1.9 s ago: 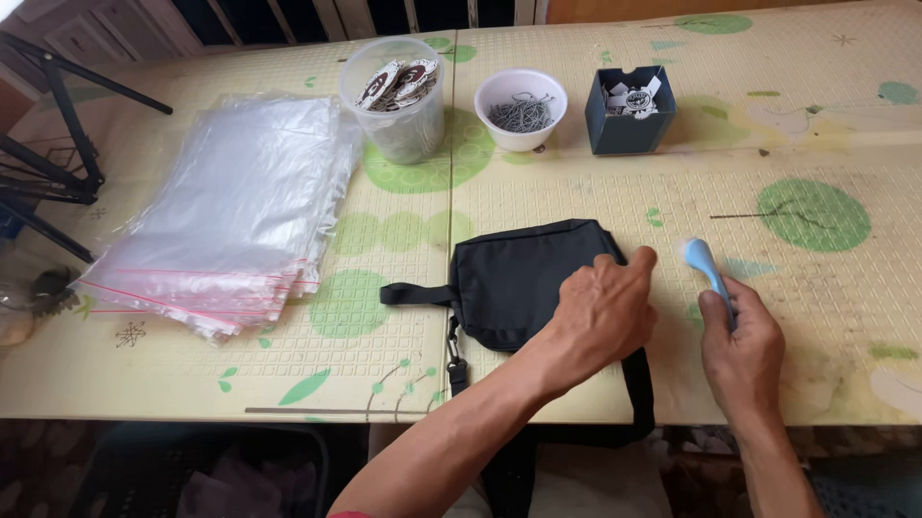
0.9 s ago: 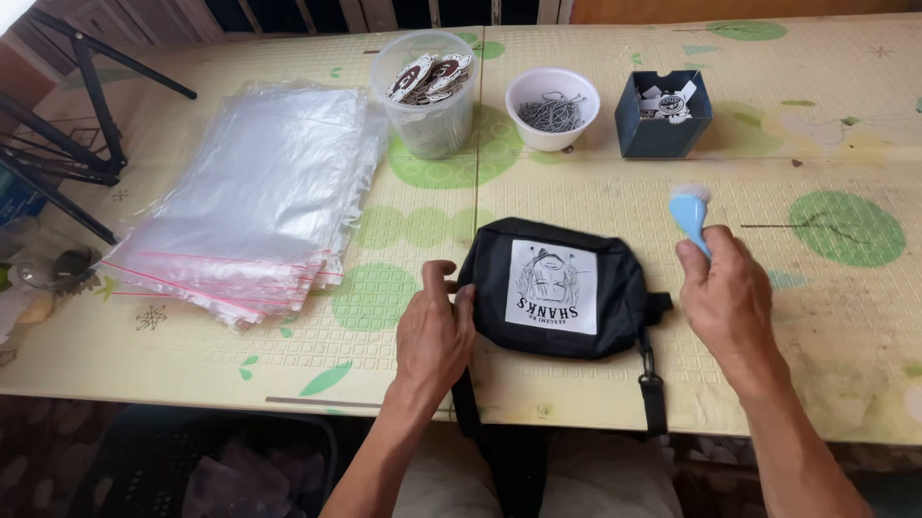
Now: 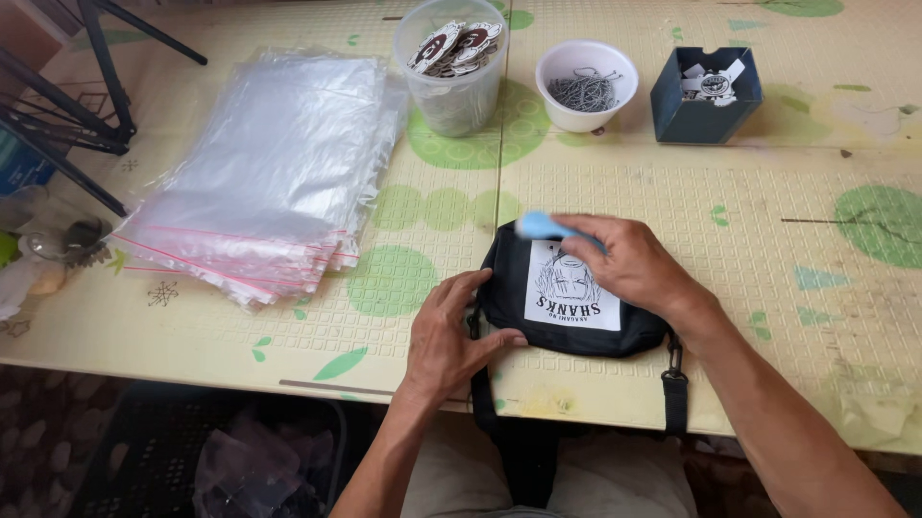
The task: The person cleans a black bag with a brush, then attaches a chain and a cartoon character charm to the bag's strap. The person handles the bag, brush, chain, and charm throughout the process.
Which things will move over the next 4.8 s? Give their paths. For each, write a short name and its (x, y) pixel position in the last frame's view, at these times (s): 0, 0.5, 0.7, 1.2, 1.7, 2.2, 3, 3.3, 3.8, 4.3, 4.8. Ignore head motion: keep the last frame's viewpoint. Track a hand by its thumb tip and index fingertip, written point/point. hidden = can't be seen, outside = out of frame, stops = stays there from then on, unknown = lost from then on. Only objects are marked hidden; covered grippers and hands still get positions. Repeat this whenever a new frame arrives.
small light blue brush: (571, 235) (594, 302) (606, 259) (637, 308) (661, 296) (690, 285) (669, 256) (675, 257) (666, 317) (640, 335) (539, 256)
left hand: (527, 336)/(490, 269) (530, 336)/(490, 272) (530, 336)/(492, 271) (528, 337)/(491, 274) (531, 335)/(492, 273) (530, 333)/(490, 274) (540, 331)/(493, 280) (540, 332)/(492, 279) (546, 352)/(489, 277) (546, 351)/(491, 277) (528, 330)/(478, 280)
right hand: (569, 238)/(550, 224) (591, 307)/(568, 305) (601, 262)/(583, 255) (636, 313)/(610, 308) (662, 301)/(631, 293) (694, 295)/(666, 290) (657, 264)/(646, 257) (670, 260)/(660, 249) (668, 326)/(642, 314) (638, 333)/(622, 336) (533, 261)/(518, 243)

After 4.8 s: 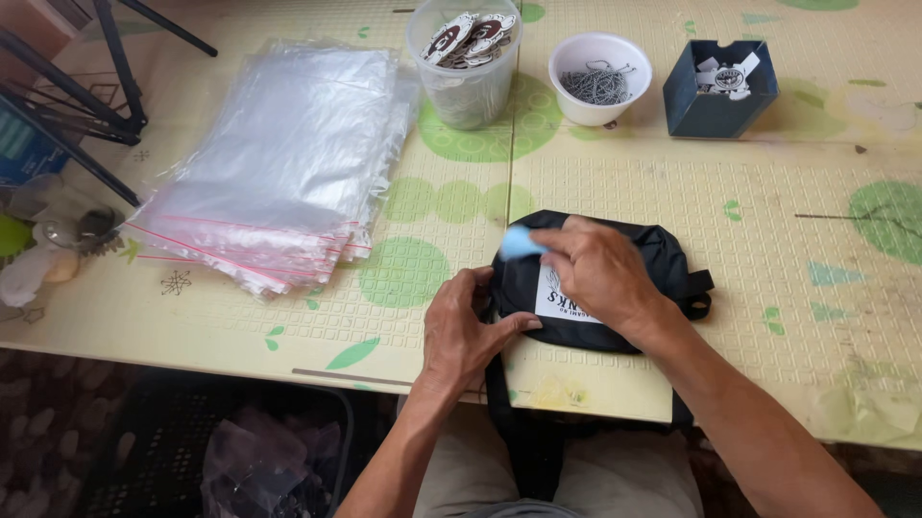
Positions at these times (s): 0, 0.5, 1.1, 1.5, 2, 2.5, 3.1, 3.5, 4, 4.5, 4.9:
small light blue brush: (550, 250) (627, 218) (619, 220) (552, 243) (657, 180) (757, 221) (735, 246) (681, 268) (696, 271) (714, 276) (698, 273)
left hand: (540, 324)/(489, 274) (542, 290)/(495, 276) (544, 283)/(550, 258) (561, 297)/(552, 262) (557, 294)/(547, 255) (639, 239)/(626, 243) (626, 245)/(617, 230) (619, 251)/(634, 243) (630, 250)/(636, 240) (680, 293)/(635, 244) (678, 309)/(646, 235)
right hand: (544, 256)/(530, 237) (617, 222)/(618, 194) (613, 222)/(610, 197) (549, 239)/(529, 228) (650, 194)/(643, 182) (755, 233)/(744, 205) (749, 257)/(740, 261) (654, 294)/(664, 271) (678, 285)/(699, 295) (692, 288)/(694, 296) (691, 278)/(683, 261)

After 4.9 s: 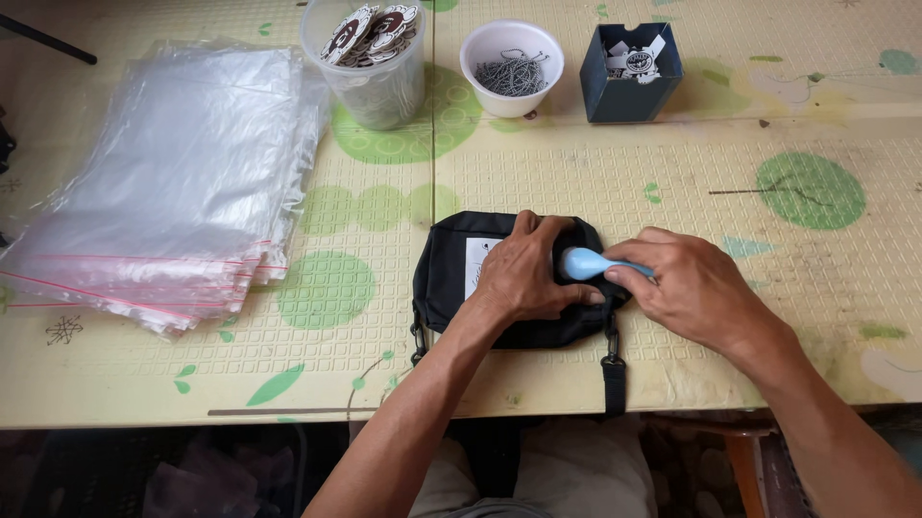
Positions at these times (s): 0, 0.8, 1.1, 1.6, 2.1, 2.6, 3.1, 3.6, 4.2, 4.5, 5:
small light blue brush: (617, 265) (659, 354) (700, 322) (666, 307) (614, 270) (622, 312) (630, 288) (655, 308) (546, 351) (440, 426) (645, 385)
left hand: (601, 302)/(567, 229) (595, 348)/(579, 236) (640, 293)/(602, 260) (586, 263)/(582, 259) (563, 268)/(562, 258) (559, 266)/(562, 262) (562, 267)/(563, 262) (559, 265)/(561, 261) (589, 243)/(571, 282) (589, 287)/(585, 277) (525, 336)/(516, 335)
right hand: (609, 271)/(602, 253) (657, 359)/(642, 361) (693, 328)/(686, 315) (660, 316)/(651, 295) (630, 273)/(626, 280) (615, 321)/(616, 316) (624, 293)/(615, 278) (648, 317)/(638, 298) (539, 356)/(531, 343) (433, 444)/(432, 415) (646, 397)/(642, 365)

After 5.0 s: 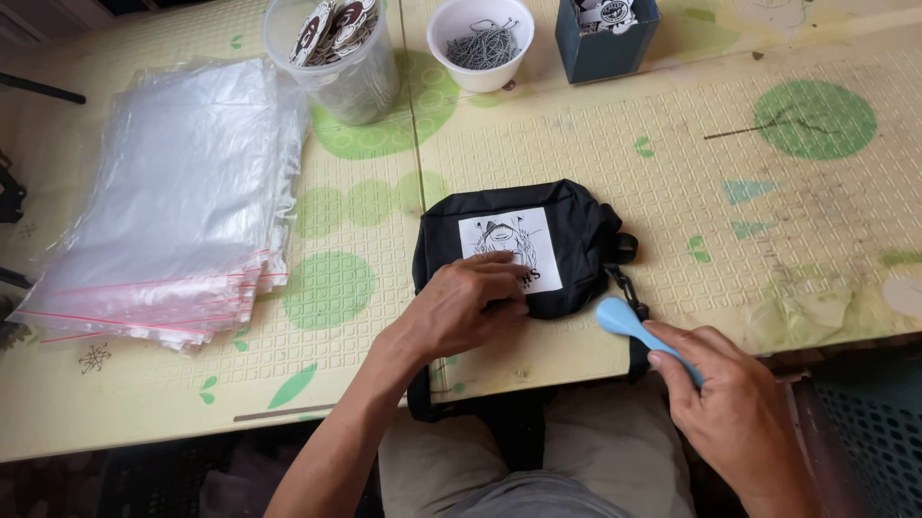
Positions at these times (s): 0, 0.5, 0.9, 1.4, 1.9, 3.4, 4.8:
small light blue brush: (653, 342) (651, 267) (623, 251) (625, 231) (628, 227) (511, 317) (603, 309)
left hand: (525, 308)/(516, 309) (531, 316)/(527, 306) (529, 315)/(525, 307) (531, 308)/(522, 304) (514, 260)/(505, 268) (507, 229)/(483, 245) (504, 234)/(482, 250)
right hand: (655, 354)/(647, 323) (613, 291)/(647, 291) (624, 275)/(634, 268) (595, 248)/(631, 256) (605, 249)/(636, 254) (521, 330)/(499, 300) (620, 326)/(601, 291)

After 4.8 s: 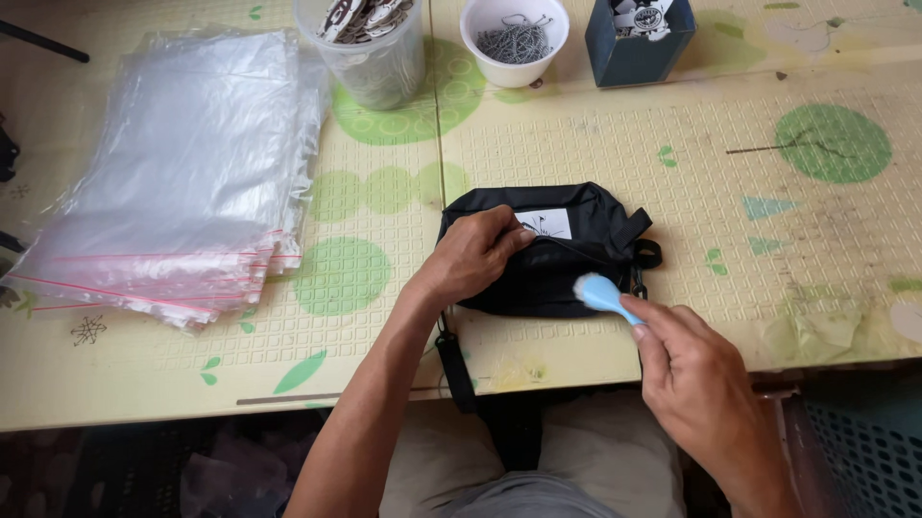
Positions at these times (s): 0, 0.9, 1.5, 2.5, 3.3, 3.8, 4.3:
black bag with white cartoon patch and strap: (537, 248) (541, 256) (538, 251) (554, 232) stops
small light blue brush: (630, 315) (748, 248) (728, 249) stops
left hand: (528, 233)/(504, 247) (546, 254)/(503, 277) (522, 253)/(520, 257) (474, 242)/(470, 251) (483, 266)/(481, 264) (564, 304)/(551, 276) (555, 264)/(543, 264)
right hand: (642, 333)/(624, 297) (756, 265)/(757, 239) (510, 303)/(520, 302) (472, 272)/(475, 271) (540, 306)/(556, 307) (635, 337)/(652, 320) (582, 281)/(584, 277)

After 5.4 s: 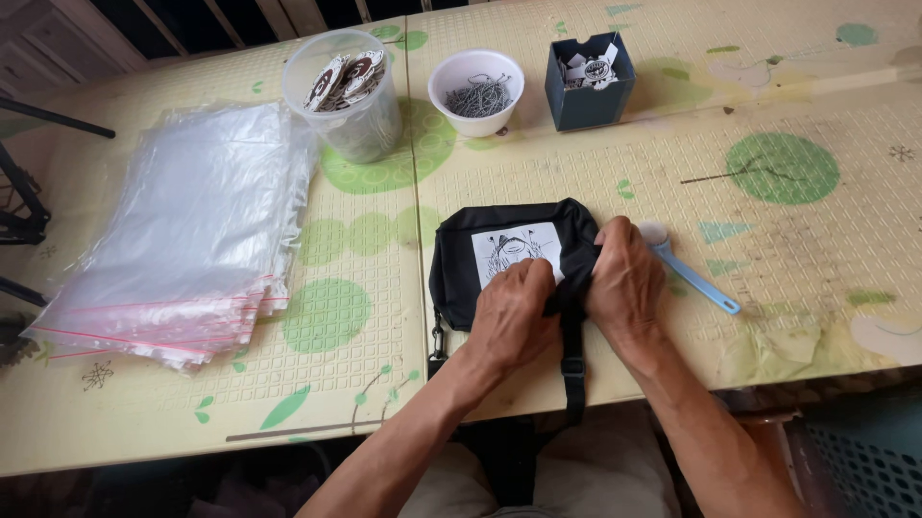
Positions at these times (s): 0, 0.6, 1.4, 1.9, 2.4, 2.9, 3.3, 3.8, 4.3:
left hand: (544, 308)/(541, 294) (536, 306)/(536, 283) (543, 305)/(543, 284) (537, 302)/(539, 284) (538, 290)/(535, 278) (551, 303)/(542, 284) (541, 295)/(541, 276) (551, 291)/(543, 282) (576, 309)/(544, 289)
right hand: (588, 251)/(603, 242) (581, 294)/(580, 236) (599, 291)/(585, 241) (600, 265)/(594, 244) (570, 298)/(586, 244) (610, 244)/(603, 229) (594, 285)/(603, 227) (552, 306)/(595, 242) (610, 258)/(624, 200)

